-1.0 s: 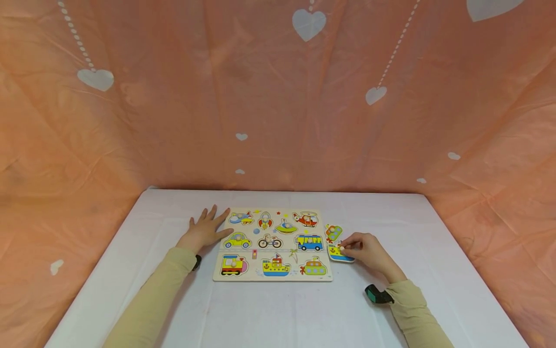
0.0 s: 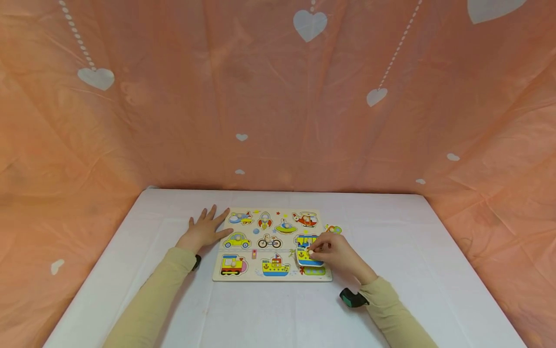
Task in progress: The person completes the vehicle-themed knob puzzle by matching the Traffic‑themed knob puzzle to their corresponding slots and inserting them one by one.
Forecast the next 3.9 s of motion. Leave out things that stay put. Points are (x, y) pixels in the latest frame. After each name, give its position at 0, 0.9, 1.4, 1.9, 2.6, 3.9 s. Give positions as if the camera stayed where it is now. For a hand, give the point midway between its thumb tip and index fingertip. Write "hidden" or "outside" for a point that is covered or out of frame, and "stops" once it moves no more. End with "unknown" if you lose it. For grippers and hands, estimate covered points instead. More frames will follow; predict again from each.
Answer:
yellow and blue ship puzzle piece: (308, 258) (290, 265) (281, 266) (276, 267) stops
right hand: (306, 255) (286, 263) (277, 263) (272, 264) (269, 266) unknown

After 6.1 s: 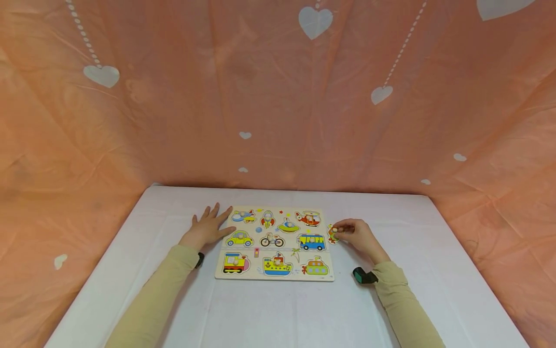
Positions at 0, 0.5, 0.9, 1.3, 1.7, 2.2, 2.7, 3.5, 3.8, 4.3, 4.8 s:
green and orange submarine puzzle piece: (335, 233) (336, 234) (336, 234) (339, 236) (341, 238) (338, 245) (332, 253) (320, 264) (317, 267) (315, 268) hidden
right hand: (331, 233) (331, 232) (333, 231) (336, 233) (340, 236) (337, 242) (330, 250) (318, 261) (314, 264) (311, 266) unknown

